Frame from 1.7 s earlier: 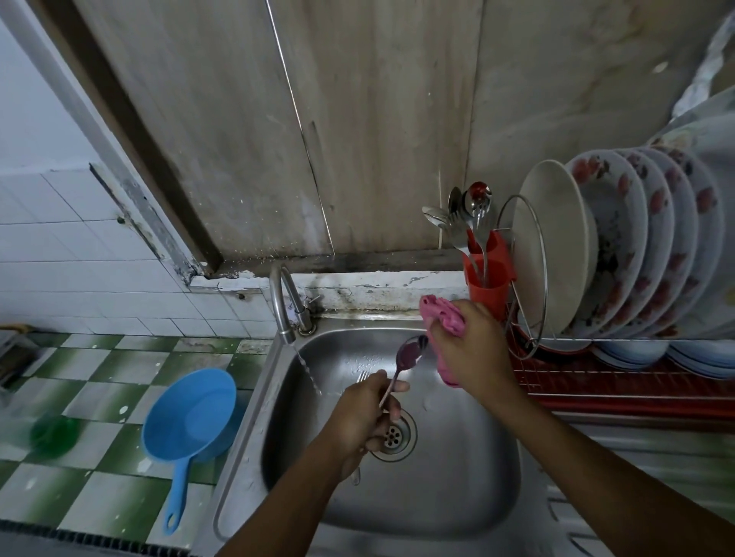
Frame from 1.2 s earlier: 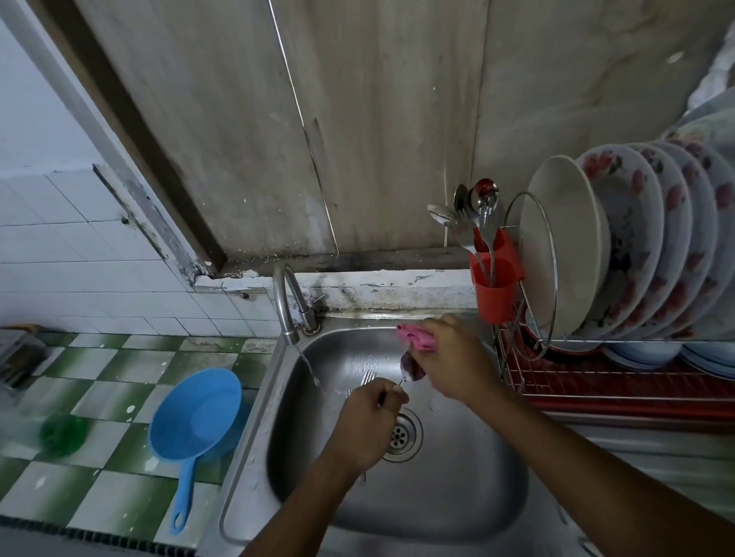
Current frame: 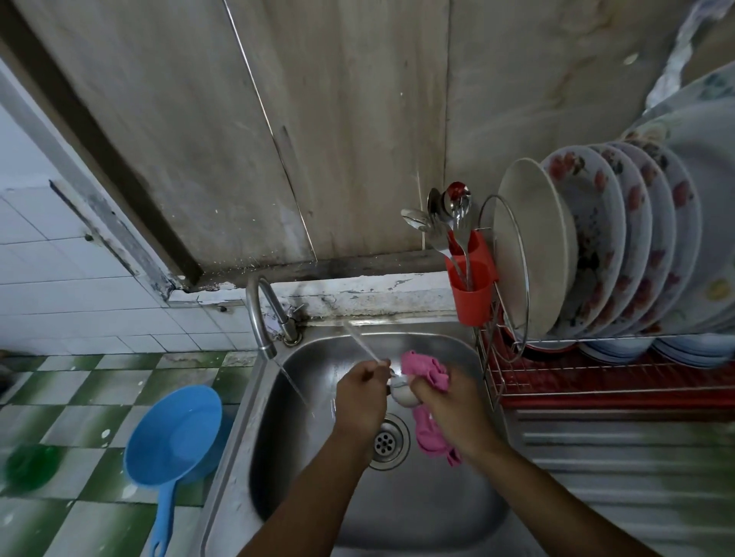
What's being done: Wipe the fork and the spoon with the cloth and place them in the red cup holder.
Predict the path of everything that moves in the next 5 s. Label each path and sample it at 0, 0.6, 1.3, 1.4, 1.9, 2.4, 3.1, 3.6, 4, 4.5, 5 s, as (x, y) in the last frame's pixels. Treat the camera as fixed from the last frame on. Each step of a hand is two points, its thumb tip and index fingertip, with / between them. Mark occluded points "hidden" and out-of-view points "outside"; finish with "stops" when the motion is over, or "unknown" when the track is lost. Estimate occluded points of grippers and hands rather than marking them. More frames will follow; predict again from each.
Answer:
pink cloth: (430, 402) (382, 354) (416, 371) (414, 374) (420, 352) (397, 356) (417, 362) (437, 353) (437, 349) (432, 355) (404, 363)
metal spoon: (377, 362) (378, 365) (380, 370) (383, 375) (374, 370) (381, 383) (385, 362) (387, 324) (413, 158) (475, 205) (475, 205)
left hand: (385, 363)/(395, 374) (367, 384)/(377, 399) (365, 382)/(372, 394) (373, 383)/(381, 389) (366, 394)/(374, 406) (369, 396)/(376, 413) (363, 377)/(367, 379) (348, 317)/(345, 311) (377, 128)/(388, 128) (454, 176)/(431, 148) (378, 345)/(375, 350)
right hand: (413, 377)/(406, 374) (375, 368)/(378, 344) (405, 338)/(409, 368) (400, 341)/(407, 366) (409, 333)/(408, 328) (387, 357)/(388, 337) (395, 330)/(402, 348) (427, 314)/(417, 321) (420, 335)/(421, 324) (415, 342)/(414, 331) (400, 348)/(389, 348)

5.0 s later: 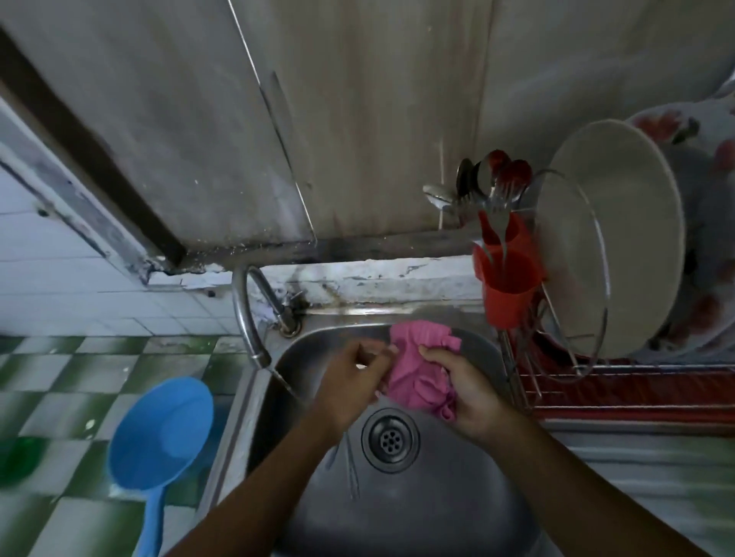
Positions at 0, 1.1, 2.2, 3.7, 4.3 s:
pink cloth: (420, 370) (439, 411) (419, 379) (409, 362) (426, 352)
metal fork: (333, 456) (338, 414) (408, 462) (405, 430) (399, 443)
left hand: (392, 351)/(388, 356) (344, 455)/(340, 454) (389, 396)/(386, 420) (381, 389)/(390, 412) (359, 423)/(366, 448)
right hand: (416, 351)/(402, 349) (432, 398)/(434, 400) (418, 361)/(423, 352) (412, 349)/(415, 342) (427, 333)/(429, 337)

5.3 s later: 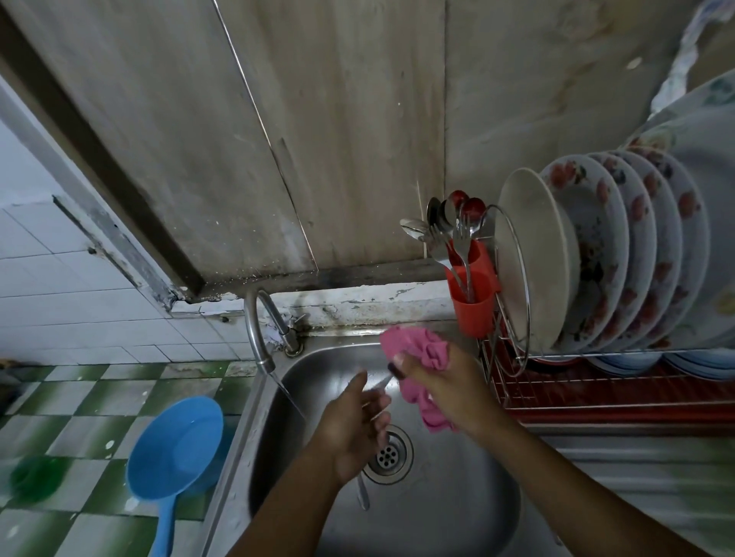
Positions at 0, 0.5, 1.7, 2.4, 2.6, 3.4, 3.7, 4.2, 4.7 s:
pink cloth: (419, 368) (414, 406) (426, 365) (419, 360) (387, 362) (415, 345) (422, 362) (444, 366) (449, 392)
metal fork: (380, 385) (378, 373) (370, 384) (371, 378) (378, 382) (375, 387) (379, 380) (370, 335) (450, 245)
left hand: (371, 374)/(386, 396) (383, 385)/(405, 387) (357, 401)/(374, 403) (364, 401)/(374, 414) (377, 389)/(381, 407) (356, 404)/(362, 433) (365, 402)/(373, 396) (350, 343)/(352, 342) (432, 217)/(434, 220)
right hand: (398, 356)/(401, 355) (402, 411)/(395, 392) (421, 345)/(421, 349) (407, 351)/(407, 350) (386, 371)/(383, 341) (413, 329)/(414, 334) (401, 329)/(400, 345) (433, 345)/(429, 341) (429, 379)/(430, 371)

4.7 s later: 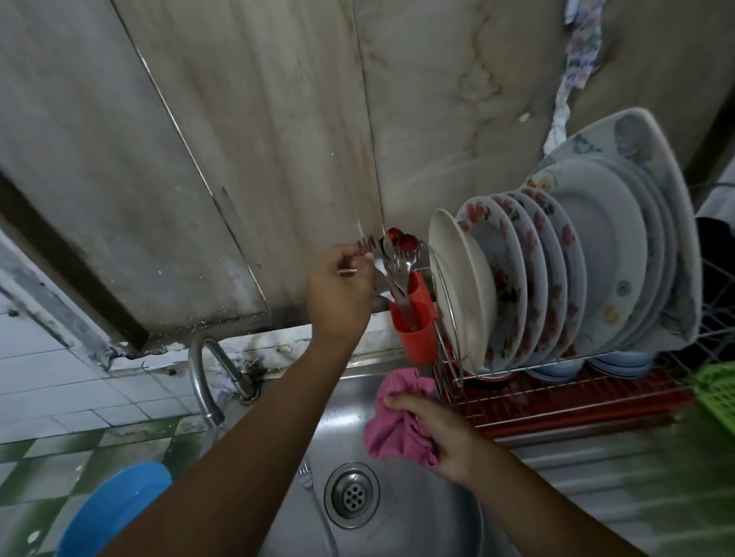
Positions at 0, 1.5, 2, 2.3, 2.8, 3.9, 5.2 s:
pink cloth: (401, 419) (391, 440) (353, 436) (351, 399) (358, 380) (329, 377) (385, 418)
metal fork: (388, 279) (425, 286) stops
metal fork: (317, 505) (311, 483) (350, 401) (336, 422) (339, 420) (316, 415) (328, 433)
left hand: (367, 255)/(370, 257) (310, 509)/(308, 512) (340, 434)/(345, 438) (333, 425)/(334, 440) (334, 426)/(335, 442) (315, 420)/(328, 435) (313, 437)/(318, 426)
right hand: (380, 409)/(383, 401) (378, 440)/(375, 431) (348, 439)/(342, 426) (348, 405)/(348, 389) (365, 399)/(362, 370) (325, 389)/(323, 369) (362, 409)/(362, 415)

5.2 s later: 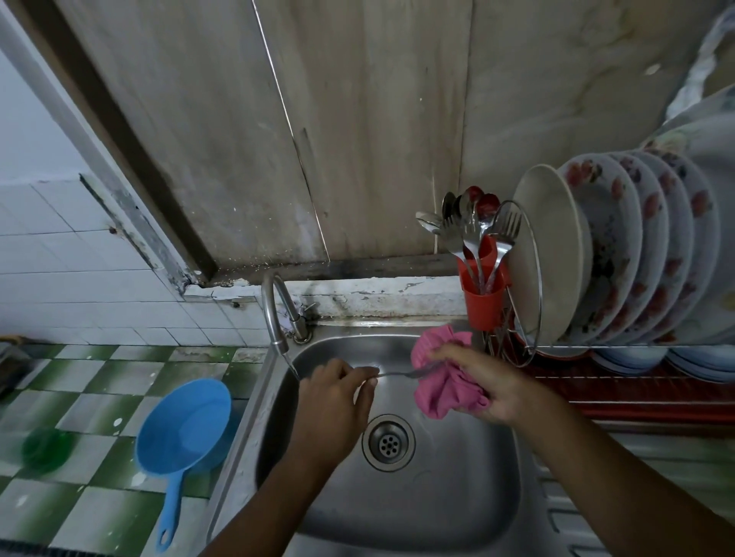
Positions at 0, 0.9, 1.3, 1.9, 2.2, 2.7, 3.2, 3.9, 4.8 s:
pink cloth: (444, 373) (405, 359) (405, 351) (422, 358) (427, 366) (433, 357) (393, 363) (434, 362) (440, 366)
metal fork: (393, 374) (427, 330) (390, 374) (378, 361) (396, 368) (381, 364) (381, 366) (380, 369) (387, 324)
left hand: (371, 379)/(375, 371) (396, 375)/(400, 381) (378, 384)/(380, 393) (364, 380)/(364, 387) (385, 384)/(384, 394) (377, 387)/(377, 397) (383, 377)/(389, 394) (360, 390)/(364, 398) (383, 340)/(391, 345)
right hand: (423, 361)/(421, 367) (401, 357)/(404, 344) (403, 348)/(406, 349) (415, 333)/(415, 357) (413, 337)/(414, 351) (427, 337)/(429, 353) (386, 365)/(395, 366) (412, 337)/(413, 352) (433, 348)/(430, 343)

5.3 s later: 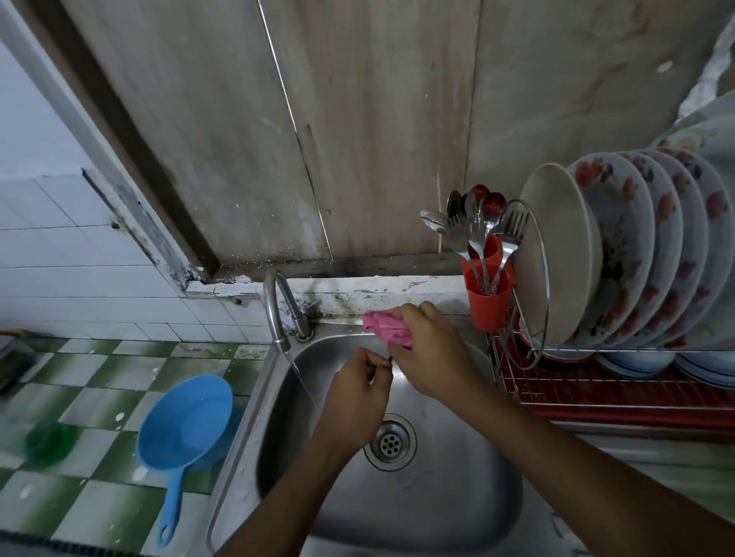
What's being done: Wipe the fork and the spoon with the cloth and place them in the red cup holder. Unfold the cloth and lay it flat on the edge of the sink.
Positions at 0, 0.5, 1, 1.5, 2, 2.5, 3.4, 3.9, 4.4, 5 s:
pink cloth: (388, 328) (416, 312) (407, 321) (441, 354) (468, 390) (459, 362) (400, 359) (434, 458) outside outside
metal fork: (387, 361) (366, 355) (381, 359) (407, 287) (478, 235) (476, 250) (476, 250) (476, 250) hidden hidden
left hand: (384, 360)/(389, 371) (354, 361)/(371, 377) (373, 360)/(380, 380) (387, 315)/(404, 320) (474, 261)/(487, 262) (436, 323)/(442, 336) (361, 317)/(352, 310) (406, 424)/(397, 382) (518, 409)/(496, 428) outside
right hand: (391, 338)/(394, 315) (413, 309)/(419, 302) (404, 298)/(403, 302) (429, 336)/(426, 333) (454, 365)/(455, 346) (455, 329)/(438, 335) (459, 333)/(422, 343) (484, 526)/(479, 452) outside/(633, 480) outside

